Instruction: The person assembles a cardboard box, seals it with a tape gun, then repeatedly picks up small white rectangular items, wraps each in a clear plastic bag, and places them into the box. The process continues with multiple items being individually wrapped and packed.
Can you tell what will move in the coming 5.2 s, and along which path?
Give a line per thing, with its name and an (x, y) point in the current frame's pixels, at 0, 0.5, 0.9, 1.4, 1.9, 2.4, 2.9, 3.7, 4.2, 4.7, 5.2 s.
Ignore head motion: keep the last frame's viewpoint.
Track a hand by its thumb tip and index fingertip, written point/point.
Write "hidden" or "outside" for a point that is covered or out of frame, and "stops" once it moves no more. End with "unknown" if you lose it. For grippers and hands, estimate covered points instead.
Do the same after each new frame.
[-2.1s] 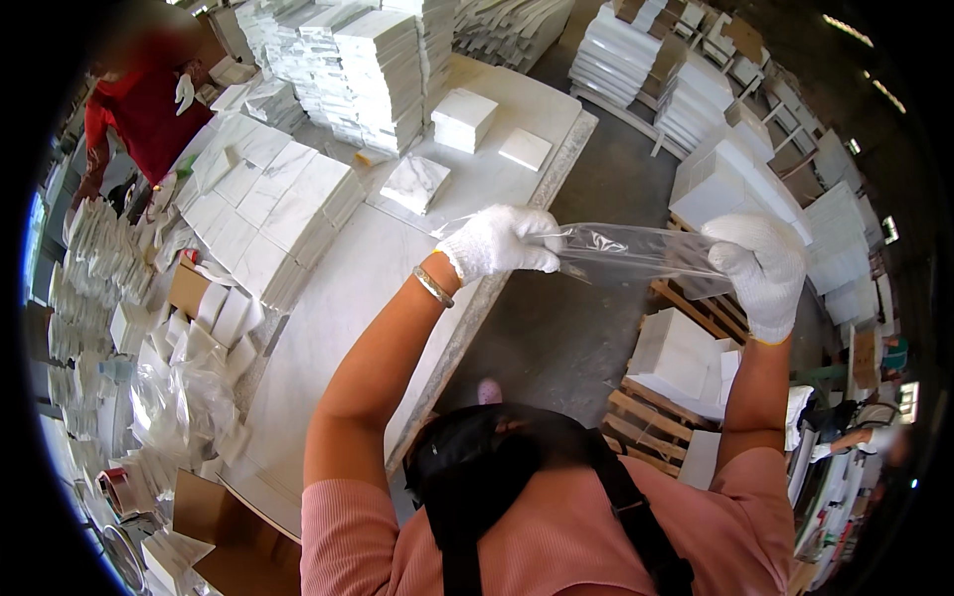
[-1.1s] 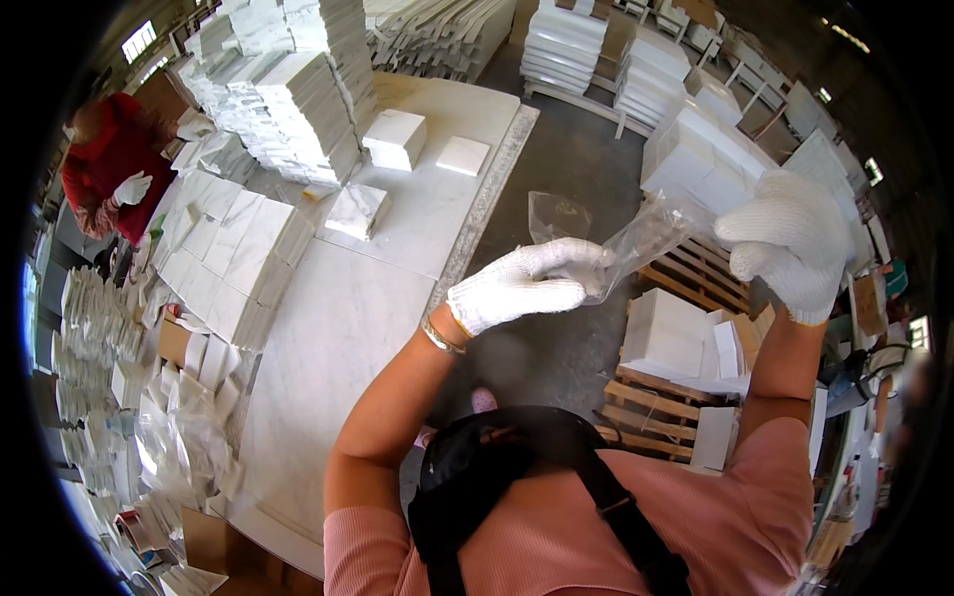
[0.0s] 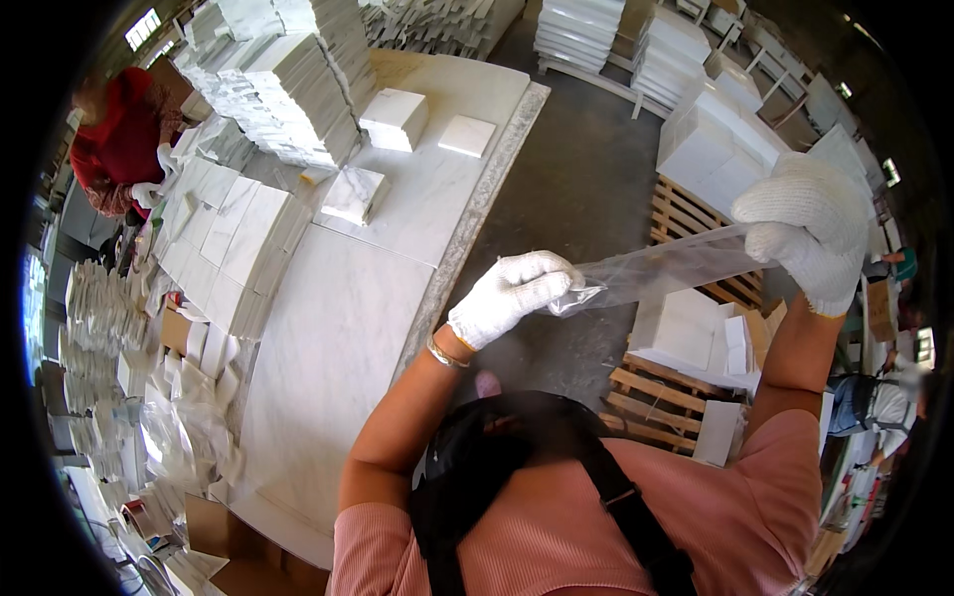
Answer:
clear plastic strip: (656, 268) (521, 332) (429, 392) (389, 405) (367, 408) (332, 407) (333, 380) (330, 372) (316, 362) (322, 369) (311, 372)
left hand: (568, 285)/(573, 284) (504, 382)/(502, 377) (458, 421)/(456, 419) (438, 425)/(432, 418) (410, 435)/(392, 431) (319, 397)/(304, 393) (297, 391)/(312, 387) (288, 377)/(284, 385) (293, 375)/(286, 387) (298, 379)/(289, 390) (300, 383)/(285, 392)
right hand: (739, 242)/(737, 205) (547, 304)/(540, 278) (382, 383)/(376, 358) (331, 411)/(326, 384) (314, 416)/(303, 391) (299, 411)/(305, 395) (324, 348)/(312, 350) (304, 334)/(292, 322) (291, 316)/(284, 308) (191, 230)/(177, 204) (193, 211)/(169, 196)

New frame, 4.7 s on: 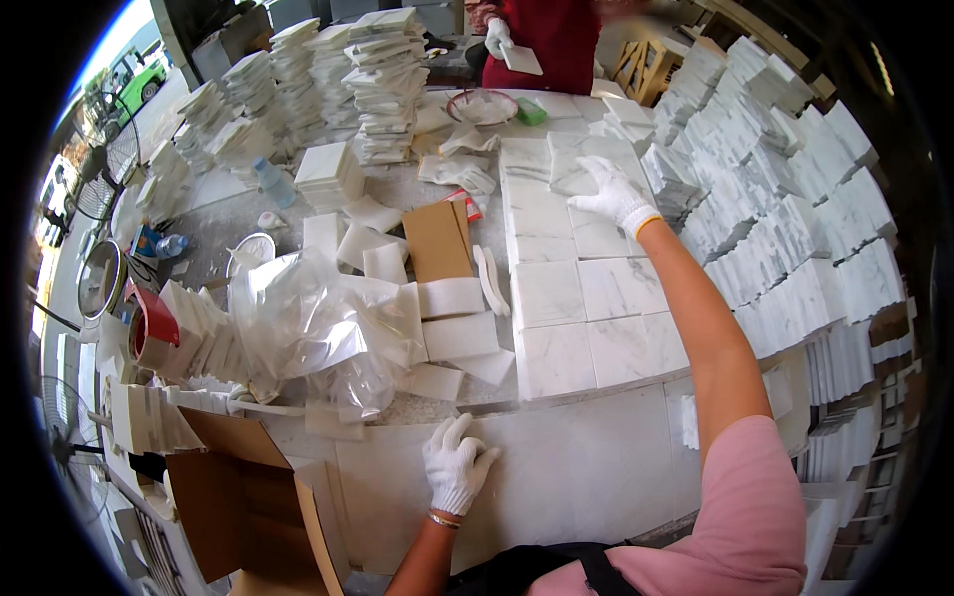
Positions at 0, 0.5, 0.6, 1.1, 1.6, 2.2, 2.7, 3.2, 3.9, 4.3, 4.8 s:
clear plastic strip: (534, 484) (530, 484) (529, 484) (530, 472) (521, 463) (523, 459) (526, 459) (528, 457) (522, 459) (530, 506) (525, 515)
white marble tile with gray veins: (575, 173) (582, 177) (581, 179) (587, 259) (529, 518) stops
left hand: (496, 453)/(480, 453) (498, 462)/(480, 459) (498, 461)/(481, 458) (500, 447)/(482, 447) (498, 435)/(481, 436) (497, 435)/(479, 437) (496, 435)/(478, 438) (496, 435)/(477, 436) (505, 447)/(488, 444) (509, 535)/(498, 528) (495, 537)/(499, 535)
right hand: (569, 202)/(580, 157) (586, 188)/(575, 133) (586, 186)/(578, 142) (601, 270)/(591, 229) (527, 523)/(513, 489) (532, 526)/(500, 484) (532, 533)/(500, 494) (534, 531)/(501, 492) (532, 462)/(523, 405) (567, 513)/(569, 509) (547, 487)/(540, 465)

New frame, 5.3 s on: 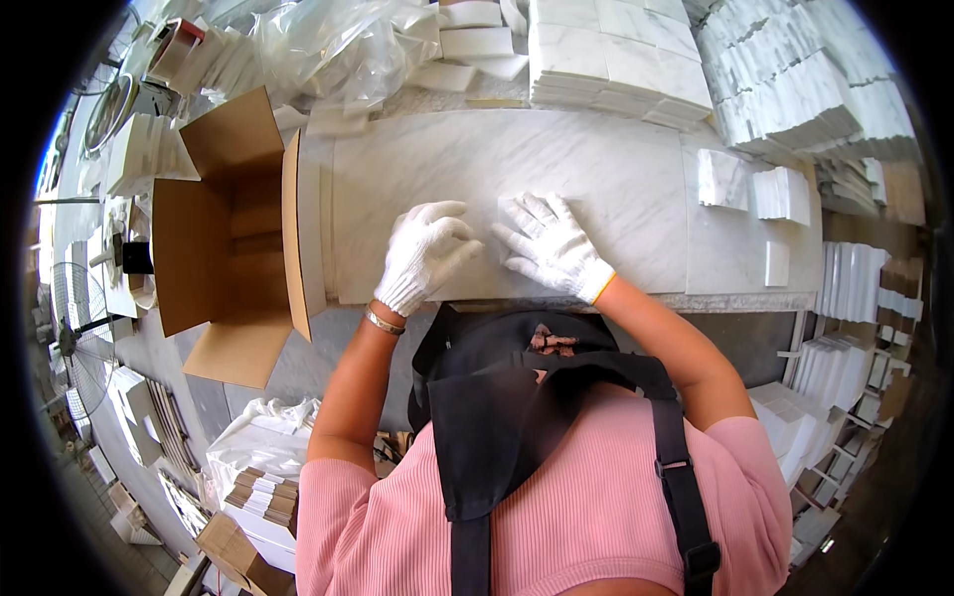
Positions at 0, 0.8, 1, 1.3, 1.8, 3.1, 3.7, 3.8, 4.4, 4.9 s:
clear plastic strip: (510, 250) (534, 253) (539, 248) (536, 250) hidden (533, 251) (505, 234) (505, 234) (505, 234) (532, 288)
white marble tile with a dark vein: hidden hidden hidden hidden outside (567, 136) (537, 216) (539, 219) (534, 231) (536, 232)
left hand: (472, 243)/(466, 237) (510, 269)/(521, 230) (514, 274)/(522, 232) (516, 279)/(521, 240) (511, 306)/(518, 273) (515, 277)/(522, 242) (495, 251)/(482, 220) (497, 248)/(479, 213) (481, 254)/(479, 232) (497, 327)/(472, 311)
right hand: (512, 263)/(497, 227) (563, 304)/(546, 287) (611, 213)/(599, 195) (588, 9)/outside outside (581, 132)/(554, 109) (540, 256)/(523, 179) (541, 269)/(523, 189) (540, 262)/(549, 183) (585, 338)/(613, 307)

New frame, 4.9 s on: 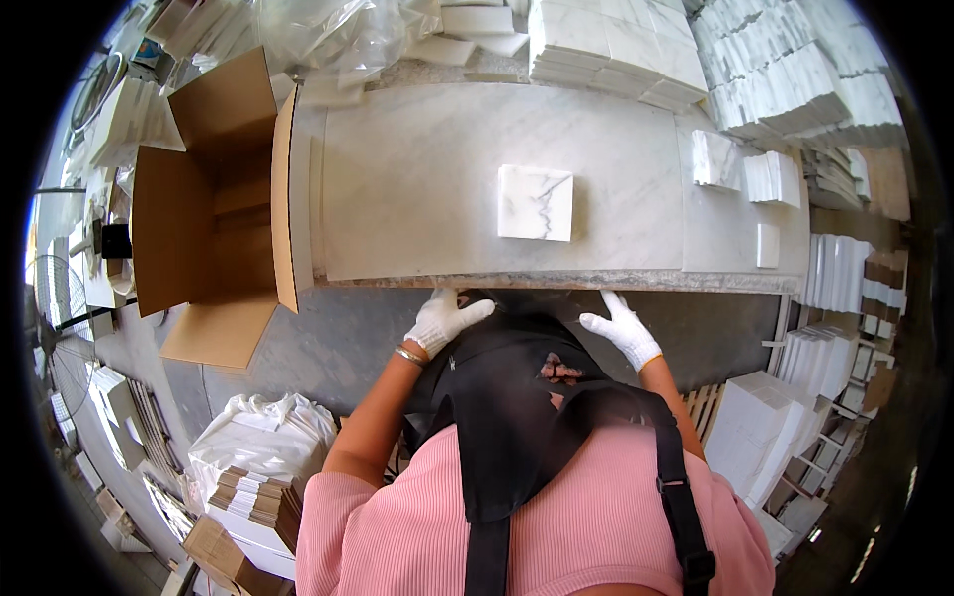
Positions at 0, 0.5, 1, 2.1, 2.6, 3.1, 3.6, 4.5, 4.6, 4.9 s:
clear plastic strip: (525, 268) (521, 313) (524, 306) (537, 150) (532, 150) (527, 159) (526, 155) (549, 137) (547, 134) (558, 140)
gray-streaked white marble tile: (717, 158) (717, 158) (717, 158) (717, 158) (717, 158) (717, 158) (703, 168) (538, 210) stops
left hand: (491, 306)/(463, 292) (501, 323)/(490, 323) (498, 367)/(496, 369) (502, 96)/(514, 109) (498, 107)/(511, 119) (489, 113)/(498, 123) (491, 109)/(504, 120) (517, 101)/(528, 109) stops
right hand: (580, 319)/(605, 289) (533, 339)/(534, 335) (552, 383)/(554, 388) (578, 137)/(609, 98) (551, 162)/(556, 136) (706, 115)/(719, 105) (692, 173)/(723, 147) (537, 191)/(530, 166) (538, 195)/(532, 161) (538, 251)/(517, 174)

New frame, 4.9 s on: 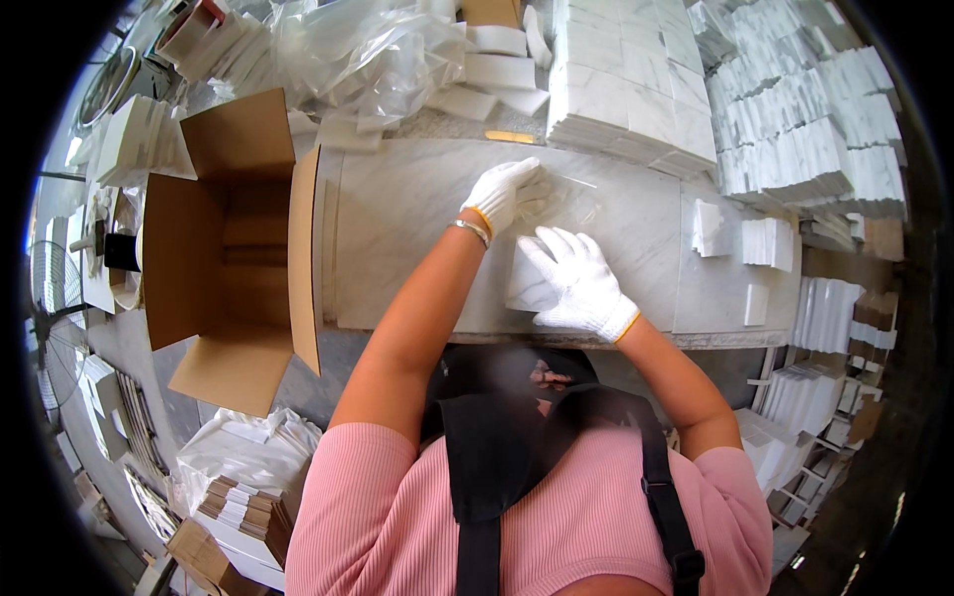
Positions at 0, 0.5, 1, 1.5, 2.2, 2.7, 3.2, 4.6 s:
clear plastic strip: (566, 201) (554, 205) (535, 212) (546, 210) (561, 202) (560, 224) (535, 336) (536, 329)
plain white marble tile: (772, 243) (772, 243) (762, 242) (749, 236) (546, 272) stops
left hand: (532, 160)/(539, 167) (519, 163)/(530, 171) (501, 169)/(510, 179) (515, 169)/(524, 177) (532, 163)/(540, 169) (558, 159)/(574, 172) (515, 341)/(519, 349) (505, 335)/(498, 339)
right hand: (539, 312)/(526, 239) (557, 294)/(562, 219) (752, 245)/(783, 230) (716, 256)/(758, 208) (543, 308)/(524, 239) (558, 294)/(578, 232) (598, 329)/(557, 326) (602, 320)/(610, 319)

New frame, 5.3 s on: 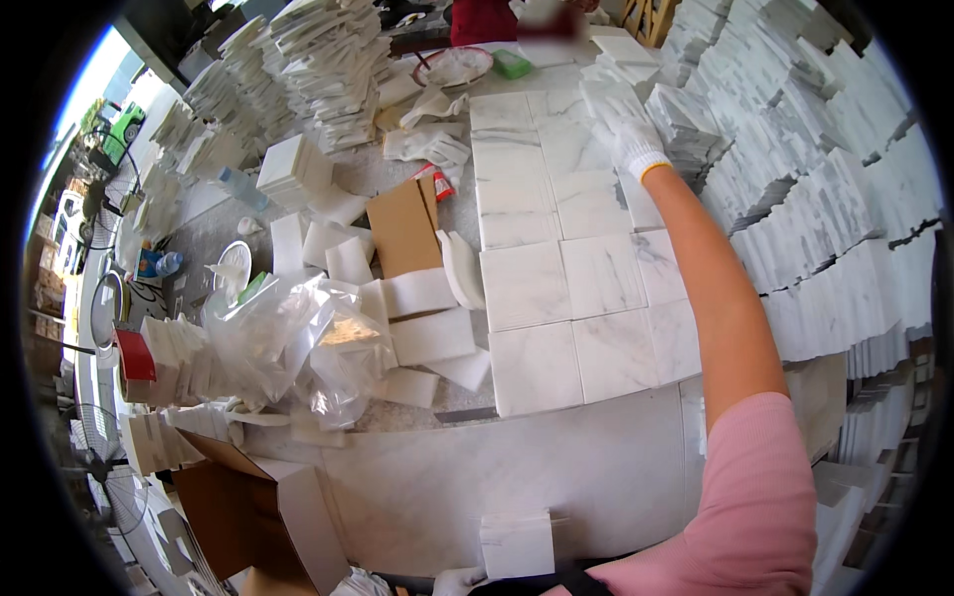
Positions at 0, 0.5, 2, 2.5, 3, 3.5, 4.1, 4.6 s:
clear plastic strip: (517, 544) hidden (520, 540) (509, 536) (531, 548) (519, 589) (520, 530) (518, 506)
faintly veined white marble tile: (608, 101) (608, 87) (508, 547) (513, 547) (519, 554) stops
left hand: (483, 573)/(494, 576) (483, 570)/(490, 571) (513, 559)/(510, 551) (512, 555)/(506, 552) (511, 575)/(508, 566) (480, 591)/(493, 595) (517, 543)/(506, 514) (498, 522)/(490, 491)
right hand: (594, 125)/(596, 103) (591, 74)/(603, 81) (531, 550)/(500, 487) (532, 547)/(501, 503) (545, 557)/(579, 508) (579, 567)/(563, 573) (533, 535)/(551, 502) (508, 522)/(530, 470)

